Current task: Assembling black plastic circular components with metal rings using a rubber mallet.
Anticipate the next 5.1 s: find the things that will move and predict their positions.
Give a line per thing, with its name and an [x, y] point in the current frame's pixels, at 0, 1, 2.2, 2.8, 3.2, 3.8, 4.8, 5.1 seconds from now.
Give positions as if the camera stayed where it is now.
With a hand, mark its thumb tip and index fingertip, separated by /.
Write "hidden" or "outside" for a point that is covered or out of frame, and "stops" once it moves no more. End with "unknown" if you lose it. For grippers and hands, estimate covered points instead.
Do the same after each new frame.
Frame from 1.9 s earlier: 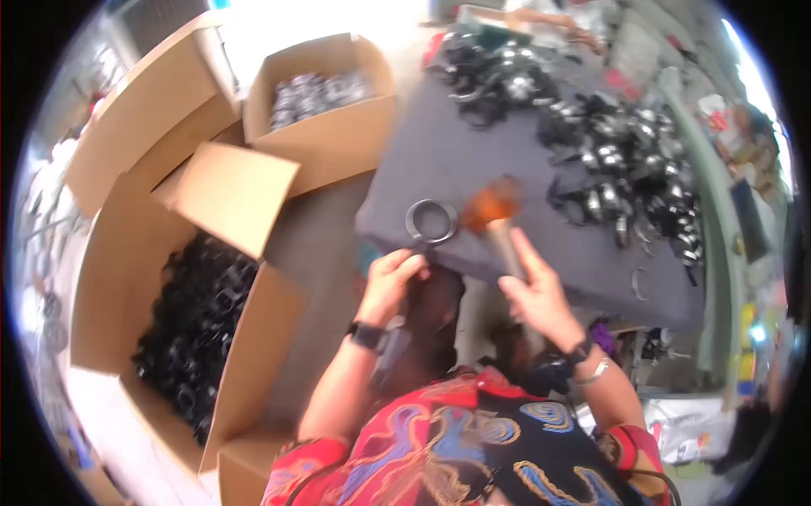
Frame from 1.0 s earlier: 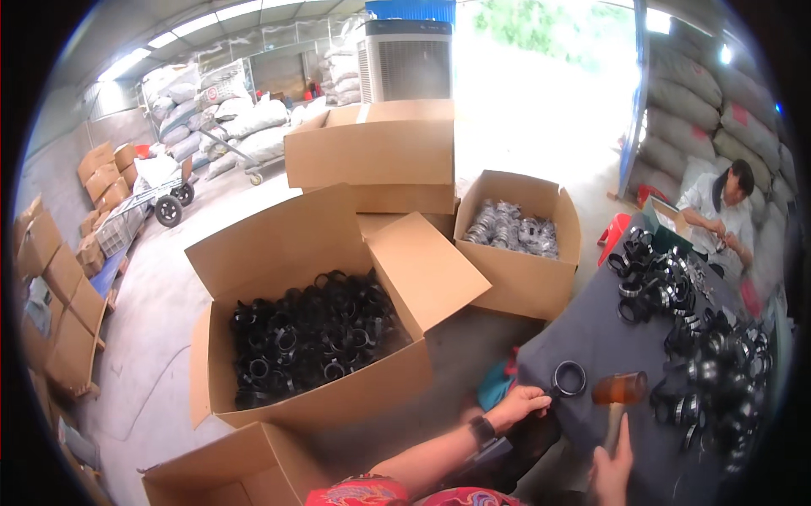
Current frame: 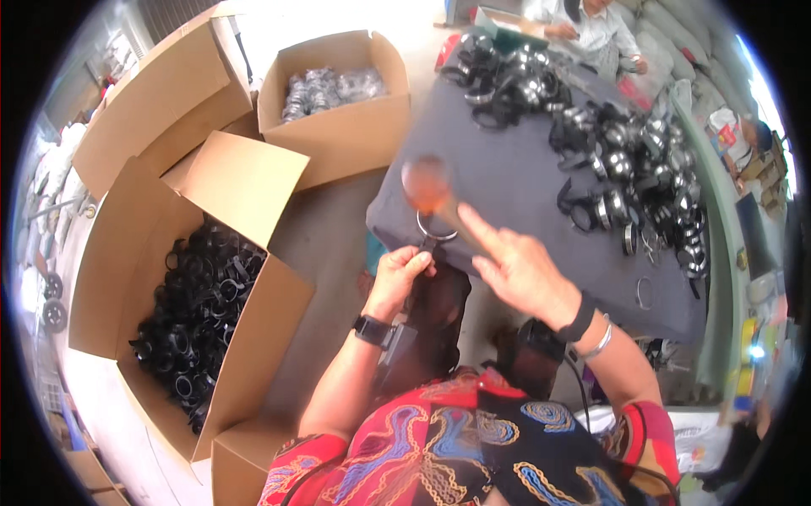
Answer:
rubber mallet with amber head: [446, 209] [608, 211] [635, 240] [628, 244] [630, 241] [633, 237] [547, 165] [523, 223]
black plastic holder with metal ring: [437, 221] [428, 221] [542, 82] hidden hidden hidden hidden hidden
black plastic holder with metal ring: hidden hidden [601, 165] [601, 165] [596, 164] [503, 182] [449, 223] [449, 219]
left hand: [428, 259]/[432, 269] [414, 261]/[418, 266] [526, 82]/[525, 97] [550, 151]/[548, 145] [564, 169]/[552, 157] [439, 193]/[440, 211] [430, 259]/[434, 269] [428, 255]/[434, 266]
right hand: [482, 262]/[466, 208] [581, 249]/[593, 233] [609, 260]/[613, 253] [603, 265]/[609, 256] [603, 263]/[609, 255] [605, 258]/[610, 253] [544, 234]/[560, 176] [528, 283]/[541, 229]

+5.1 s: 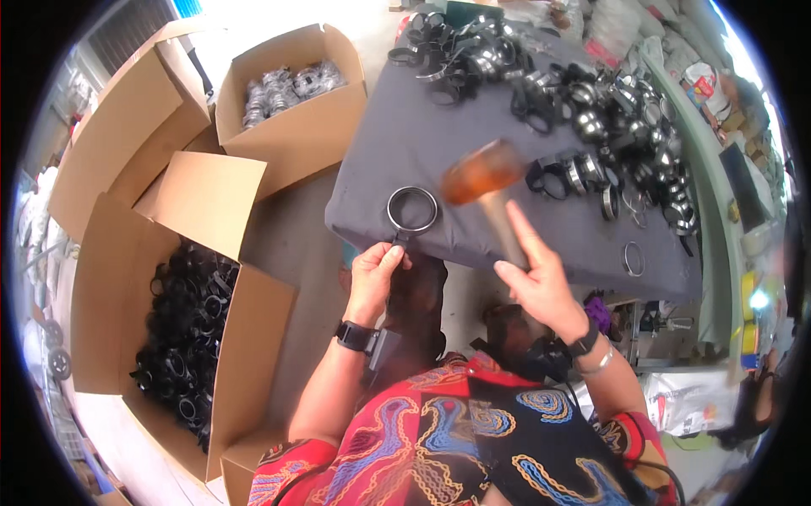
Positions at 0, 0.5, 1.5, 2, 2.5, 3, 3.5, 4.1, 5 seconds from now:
rubber mallet with amber head: [493, 202] [420, 232] [470, 200] [612, 209] [612, 209] [604, 200] [602, 198] [448, 185] [452, 238]
black plastic holder with metal ring: [412, 209] [416, 211] [421, 210] [496, 134] hidden hidden hidden hidden hidden
black plastic holder with metal ring: [573, 176] [573, 176] [573, 176] [573, 176] [573, 176] [565, 151] [433, 187] [412, 217] [400, 218]
left hand: [400, 247]/[407, 257] [404, 250]/[409, 259] [408, 249]/[415, 258] [437, 147]/[435, 169] [542, 155]/[533, 147] [554, 117]/[535, 125] [406, 198]/[394, 216] [400, 255]/[403, 263] [401, 255]/[405, 264]
right hand: [505, 267]/[513, 207] [470, 280]/[441, 234] [489, 261]/[488, 202] [589, 238]/[605, 216] [584, 240]/[605, 216] [579, 230]/[598, 209] [580, 233]/[598, 202] [464, 243]/[463, 185] [471, 291]/[451, 241]

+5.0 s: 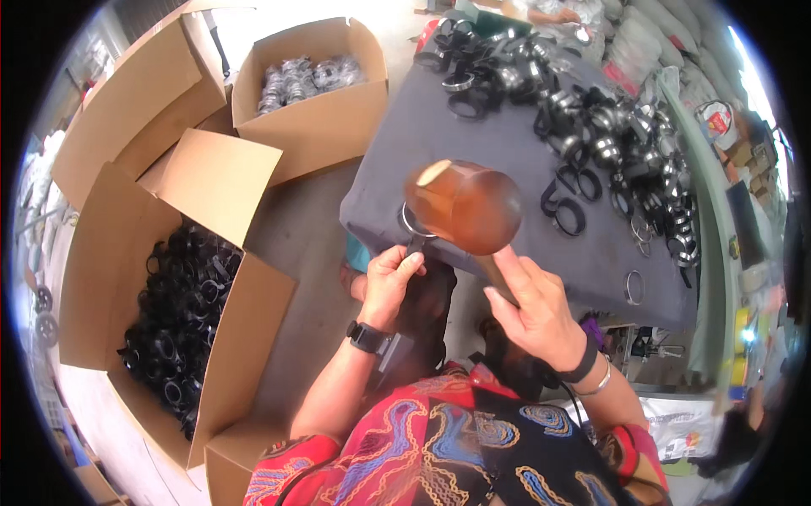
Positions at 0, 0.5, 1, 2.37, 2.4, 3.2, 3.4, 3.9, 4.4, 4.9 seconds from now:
rubber mallet with amber head: [479, 240] [443, 178] [576, 195] [622, 222] [622, 222] [561, 130] [485, 198] [510, 213] [452, 226] [472, 147]
black plastic holder with metal ring: [422, 216] [430, 219] [421, 196] hidden hidden hidden hidden hidden hidden hidden
black plastic holder with metal ring: hidden hidden hidden [561, 145] [558, 137] [434, 219] [445, 217] [437, 210] stops
left hand: [420, 253]/[422, 263] [422, 255]/[423, 264] [412, 233]/[413, 242] [535, 141]/[527, 146] [532, 136]/[526, 138] [411, 256]/[411, 261] [421, 256]/[423, 262] [423, 253]/[424, 264] [422, 254]/[426, 263] [421, 261]/[422, 270]
right hand: [490, 294]/[480, 242] [473, 224]/[461, 168] [562, 243]/[590, 198] [595, 248]/[614, 229] [595, 248]/[614, 229] [553, 228]/[575, 150] [501, 252]/[507, 192] [517, 270]/[534, 213] [482, 287]/[470, 232] [499, 213]/[499, 149]

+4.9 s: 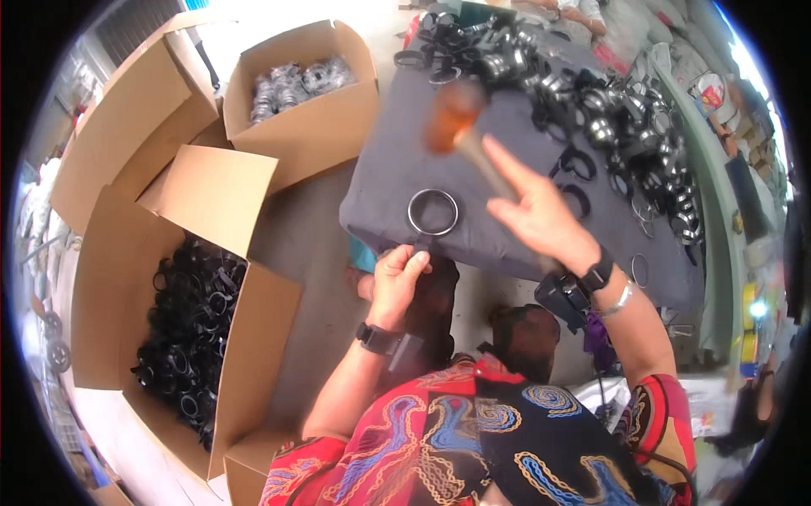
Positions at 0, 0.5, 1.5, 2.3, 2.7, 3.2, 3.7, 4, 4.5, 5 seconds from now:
rubber mallet with amber head: [468, 143] [604, 196] [630, 217] [561, 177] [519, 140] [511, 207] [501, 230] [502, 231] [502, 238] [552, 195]
black plastic holder with metal ring: [433, 213] [430, 194] hidden hidden hidden hidden hidden hidden hidden hidden
black plastic holder with metal ring: hidden hidden [548, 133] [438, 216] [438, 218] [442, 208] [433, 214] [435, 214] [433, 218] [439, 212]
left hand: [424, 260]/[426, 270] [417, 231]/[421, 240] [517, 130]/[514, 127] [413, 252]/[419, 264] [422, 260]/[428, 271] [427, 256]/[431, 270] [420, 256]/[425, 268] [422, 255]/[427, 267] [421, 258]/[426, 271] [426, 252]/[431, 265]
right hand: [499, 208]/[495, 143] [581, 251]/[611, 204] [605, 246]/[633, 223] [558, 246]/[576, 187] [520, 229]/[533, 154] [514, 277]/[523, 219] [506, 288]/[517, 234] [507, 286]/[518, 233] [507, 286]/[517, 235] [545, 254]/[561, 200]

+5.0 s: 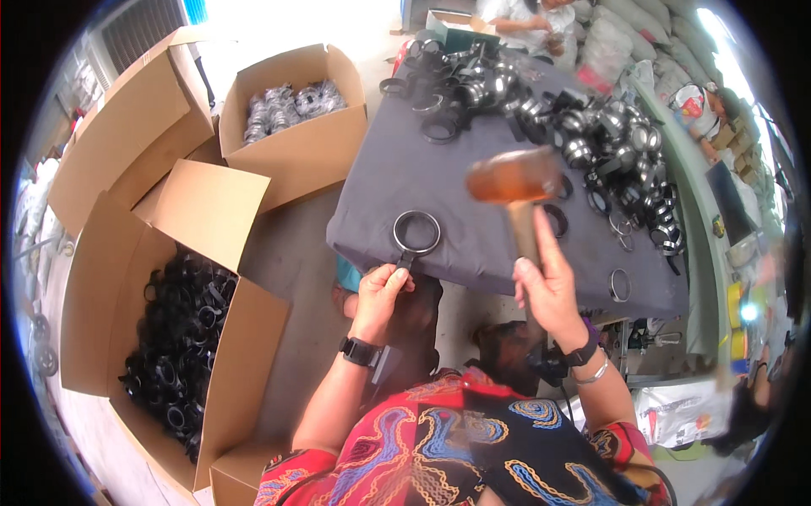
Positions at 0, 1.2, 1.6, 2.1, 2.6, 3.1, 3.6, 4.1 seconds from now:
rubber mallet with amber head: [521, 211] [445, 184] [475, 226] [604, 228] [600, 227] [602, 230] [608, 219] [476, 207]
black plastic holder with metal ring: [417, 231] [422, 231] [414, 232] [486, 116] hidden hidden hidden hidden
black plastic holder with metal ring: [561, 187] [561, 187] [561, 187] [561, 187] [561, 187] [523, 154] [402, 213] [403, 230]
left hand: [404, 269]/[410, 281] [408, 273]/[412, 285] [402, 272]/[407, 279] [457, 127]/[456, 138] [545, 162]/[553, 150] [509, 155]/[503, 174] [377, 251]/[386, 253] [396, 266]/[404, 278]
right hand: [515, 267]/[530, 215] [476, 215]/[480, 163] [483, 275]/[488, 231] [581, 251]/[599, 229] [580, 251]/[599, 231] [579, 254]/[598, 235] [586, 241]/[601, 220] [498, 263]/[498, 206]

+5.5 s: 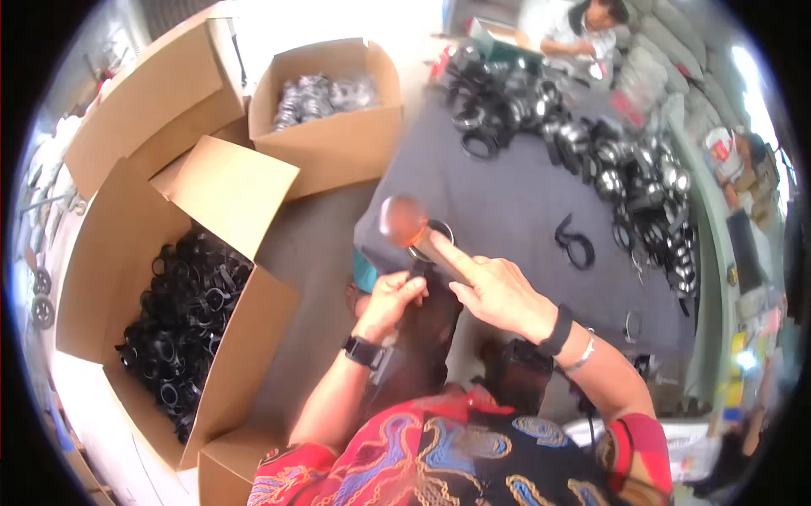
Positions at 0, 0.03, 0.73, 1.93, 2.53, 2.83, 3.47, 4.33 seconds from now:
rubber mallet with amber head: [422, 239] [424, 230] [479, 236] [633, 273] [642, 280] [637, 293] [635, 292] [631, 273]
black plastic holder with metal ring: [433, 240] [427, 243] [408, 238] [470, 110] stops
black plastic holder with metal ring: hidden hidden hidden [459, 49] [459, 49] [448, 54] [473, 59] [458, 57]
left hand: [423, 280]/[425, 292] [424, 279]/[425, 291] [408, 278]/[412, 287] [447, 111]/[429, 73] [436, 71]/[441, 58] [451, 60]/[432, 42] [471, 71]/[464, 51] [432, 81]/[419, 69]
right hand: [465, 288]/[447, 237] [464, 281]/[444, 234] [487, 284]/[500, 227] [611, 295]/[632, 281] [615, 303]/[641, 287] [610, 312]/[634, 299] [609, 308]/[631, 299] [607, 296]/[630, 282]

